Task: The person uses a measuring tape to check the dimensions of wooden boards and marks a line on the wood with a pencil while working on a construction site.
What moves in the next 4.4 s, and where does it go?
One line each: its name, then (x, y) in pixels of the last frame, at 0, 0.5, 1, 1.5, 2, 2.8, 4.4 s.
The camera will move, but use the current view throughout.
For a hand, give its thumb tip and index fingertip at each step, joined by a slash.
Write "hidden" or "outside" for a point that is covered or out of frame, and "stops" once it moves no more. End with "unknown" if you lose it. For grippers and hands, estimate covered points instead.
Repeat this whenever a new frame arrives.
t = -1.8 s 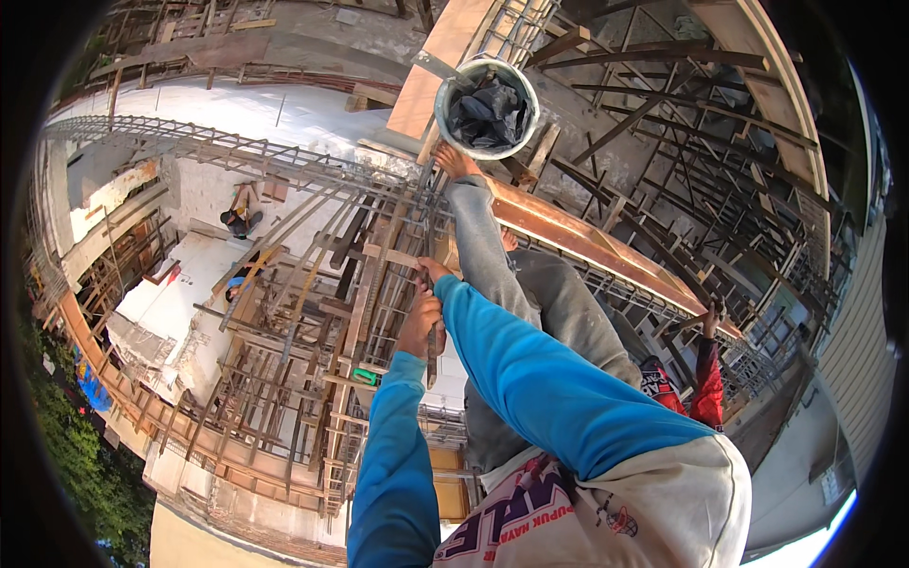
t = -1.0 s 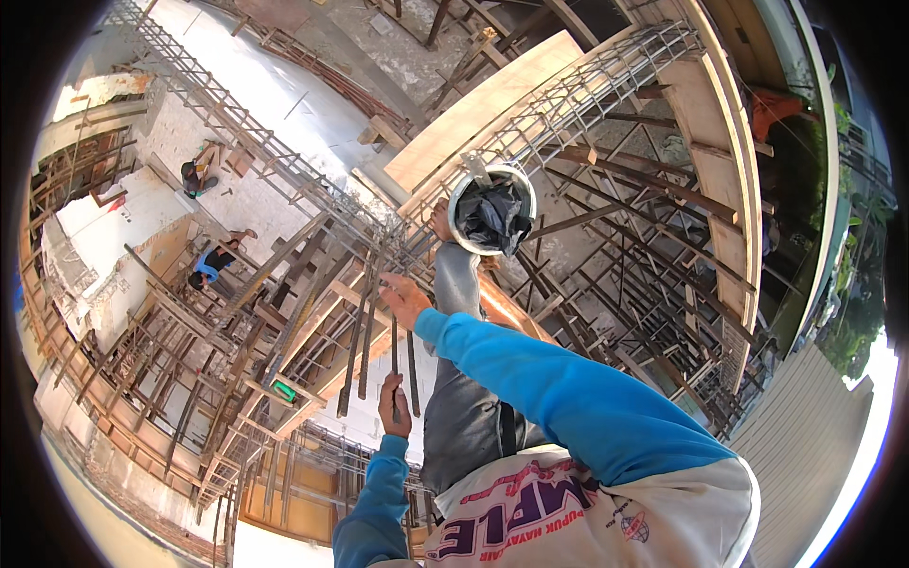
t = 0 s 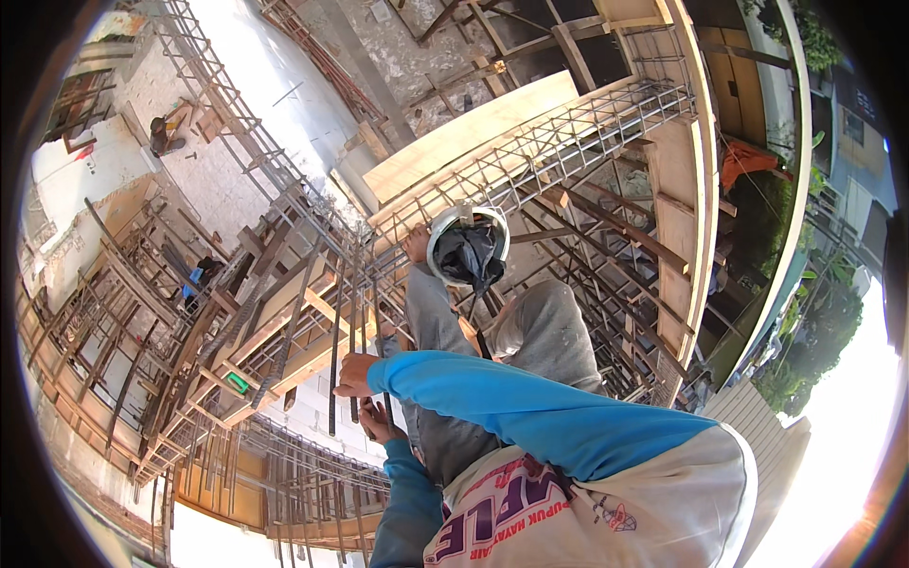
left hand: (363, 410)/(371, 407) (363, 415)/(377, 411) (364, 421)/(372, 416) (373, 419)/(374, 411) (378, 441)/(386, 429) (370, 443)/(379, 427) (365, 434)/(369, 414)
right hand: (343, 393)/(356, 387) (352, 393)/(366, 387) (476, 135)/(474, 133) (522, 150)/(516, 144) (249, 328)/(228, 309) (247, 322)/(237, 318) (232, 302)/(225, 283)

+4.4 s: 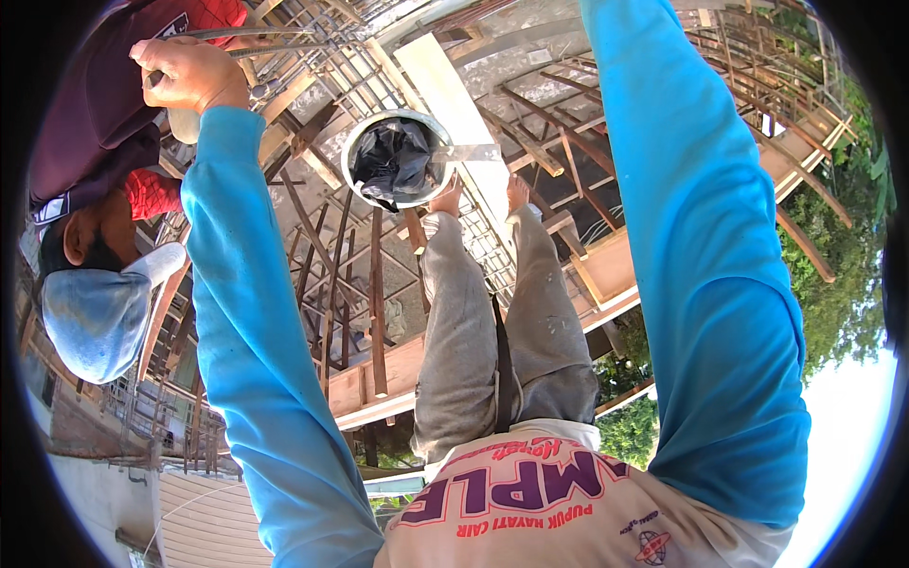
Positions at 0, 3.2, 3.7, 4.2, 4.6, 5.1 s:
right hand: outside (483, 186)/(482, 176) (455, 181)/(458, 165) (461, 174)/(461, 160) (459, 168)/(458, 155) (440, 175)/(442, 157)

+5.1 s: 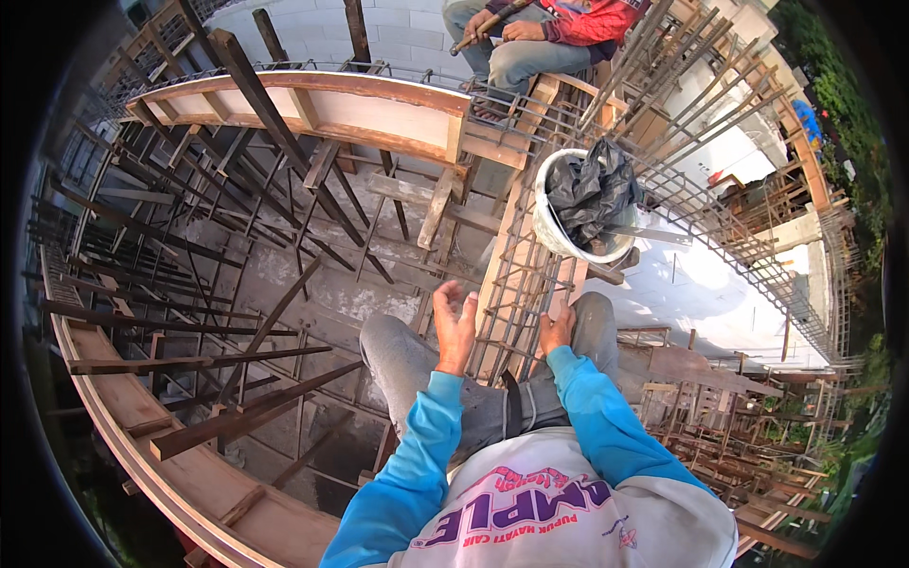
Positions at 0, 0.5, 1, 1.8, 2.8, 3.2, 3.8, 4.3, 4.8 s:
black plastic bag: (589, 192) (589, 192) (589, 192) (589, 192) (576, 195) (572, 195) (561, 198) (565, 211) (581, 196)
right hand: (544, 314)/(563, 299) (533, 324)/(540, 301) (527, 323)/(533, 305) (589, 210)/(579, 225) (568, 225)/(565, 218) (564, 219)/(565, 215) (567, 207)/(575, 190) (589, 184)/(588, 187) (632, 230)/(624, 221)

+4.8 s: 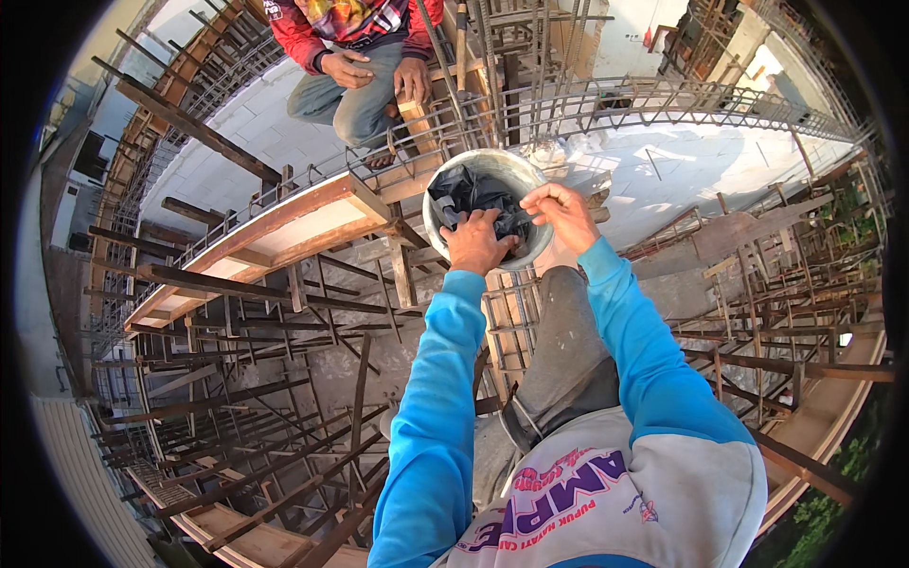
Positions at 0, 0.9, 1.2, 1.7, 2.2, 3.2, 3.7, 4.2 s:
black plastic bag: (476, 202) (451, 203) (441, 204) (443, 200) (450, 206) (450, 223) stops
turquoise tape measure with yellow blade: hidden hidden hidden hidden (487, 247) (526, 239) (512, 417) (464, 495)
left hand: (515, 242)/(498, 212) (399, 192)/(405, 190) (386, 187)/(396, 188) (388, 182)/(396, 182) (405, 186)/(406, 187) (493, 310)/(449, 279) (491, 402)/(481, 383) (478, 484)/(474, 476)
right hand: (541, 202)/(528, 200) (487, 242)/(487, 242) (479, 255)/(479, 256) (495, 250)/(494, 239) (503, 249)/(490, 237) (551, 229)/(521, 211) (503, 405)/(501, 399) (459, 354)/(469, 344)

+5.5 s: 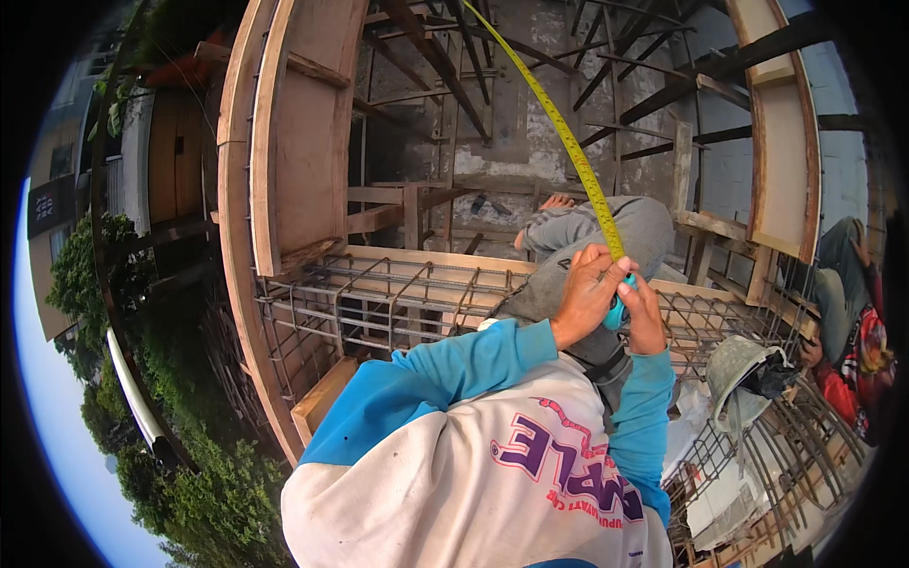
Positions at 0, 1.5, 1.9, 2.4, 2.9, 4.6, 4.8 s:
turquoise tape measure with yellow blade: (619, 302) (827, 287) (819, 308) (863, 350) (818, 299) (765, 249) (764, 254)
left hand: (624, 261)/(625, 261) (384, 109)/(395, 106) (470, 113)/(482, 110) (432, 142)/(439, 137) (432, 166)/(440, 161) (410, 179)/(415, 179) (400, 182)/(408, 179)
right hand: (621, 287)/(609, 272) (823, 267)/(825, 271) (809, 291)/(809, 300) (865, 358)/(862, 363) (824, 301)/(826, 306) (769, 247)/(769, 251) (765, 245)/(767, 250)

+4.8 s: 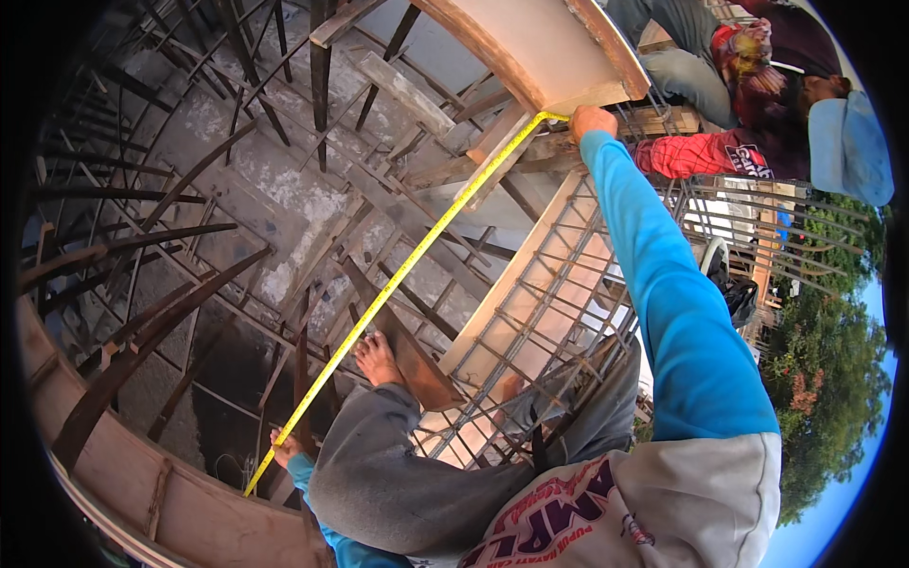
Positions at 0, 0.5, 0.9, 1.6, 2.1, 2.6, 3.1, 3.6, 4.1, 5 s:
turquoise tape measure with yellow blade: (587, 135) (559, 263) (550, 345) (781, 455) (819, 478) (774, 477) (622, 515) (568, 482) (547, 405) outside
left hand: (273, 443)/(273, 431) (249, 450)/(246, 436) (175, 471)/(169, 454) (197, 497)/(197, 485) (343, 548)/(344, 538) outside (586, 551)/(588, 517) (529, 485)/(543, 476) (487, 397)/(531, 391) outside
right hand: (578, 122)/(583, 123) (564, 239)/(572, 243) (562, 327)/(559, 327) (794, 311)/(788, 290) (849, 340)/(847, 314) (801, 338)/(797, 318) (608, 498)/(597, 489) (607, 345)/(608, 322) (576, 314)/(574, 302) (571, 337)/(570, 315)

